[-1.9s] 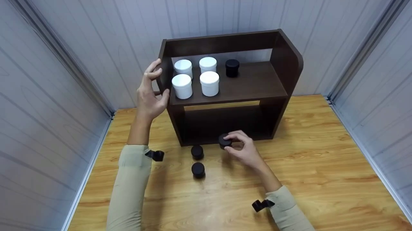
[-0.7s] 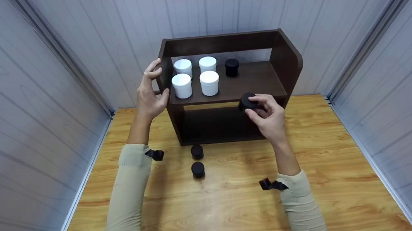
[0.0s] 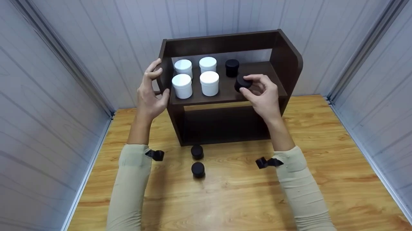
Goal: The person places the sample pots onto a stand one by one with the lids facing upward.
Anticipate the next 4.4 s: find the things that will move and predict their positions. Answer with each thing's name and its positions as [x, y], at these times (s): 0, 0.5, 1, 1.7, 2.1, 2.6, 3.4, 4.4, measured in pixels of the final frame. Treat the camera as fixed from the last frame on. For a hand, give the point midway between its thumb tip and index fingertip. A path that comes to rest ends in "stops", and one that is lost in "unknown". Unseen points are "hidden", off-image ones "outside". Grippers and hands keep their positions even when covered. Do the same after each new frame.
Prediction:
small black sample pot: [243, 83] [238, 79] [235, 81] stops
right hand: [240, 83] [235, 79] [233, 80] [232, 80] [233, 79] [236, 79] [242, 97] [219, 135]

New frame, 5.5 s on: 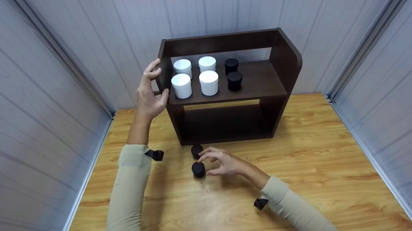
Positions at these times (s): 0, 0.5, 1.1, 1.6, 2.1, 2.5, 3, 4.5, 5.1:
small black sample pot: [198, 169] [198, 169] [198, 169] [198, 169] [200, 168] [207, 164] [218, 155] [256, 85] [254, 67]
right hand: [201, 167] [198, 172] [196, 172] [197, 172] [198, 171] [205, 166] [215, 158] [253, 83] [251, 65]

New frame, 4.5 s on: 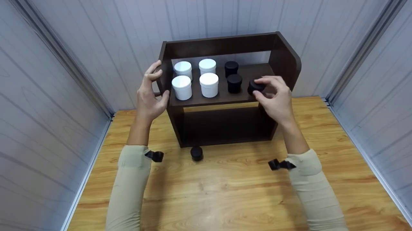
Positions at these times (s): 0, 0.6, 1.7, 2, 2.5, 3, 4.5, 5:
small black sample pot: [256, 87] [254, 70] stops
right hand: [253, 86] [251, 67] [251, 66] [250, 66] [250, 66] [251, 69] [253, 95] [250, 109]

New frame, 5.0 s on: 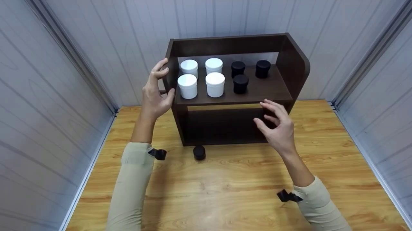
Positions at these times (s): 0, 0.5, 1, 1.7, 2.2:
right hand: [256, 110] [247, 124] [233, 132] [212, 141] [201, 149]

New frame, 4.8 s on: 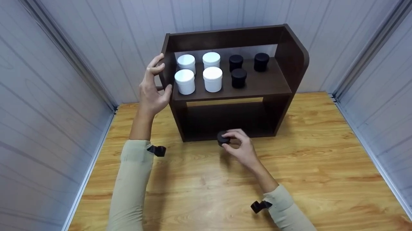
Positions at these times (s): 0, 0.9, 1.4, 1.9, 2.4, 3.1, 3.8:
small black sample pot: [223, 139] [252, 118] [265, 93] [264, 73] [264, 70] [265, 75] [265, 76]
right hand: [221, 140] [248, 119] [263, 93] [261, 73] [261, 69] [261, 71] [262, 72]

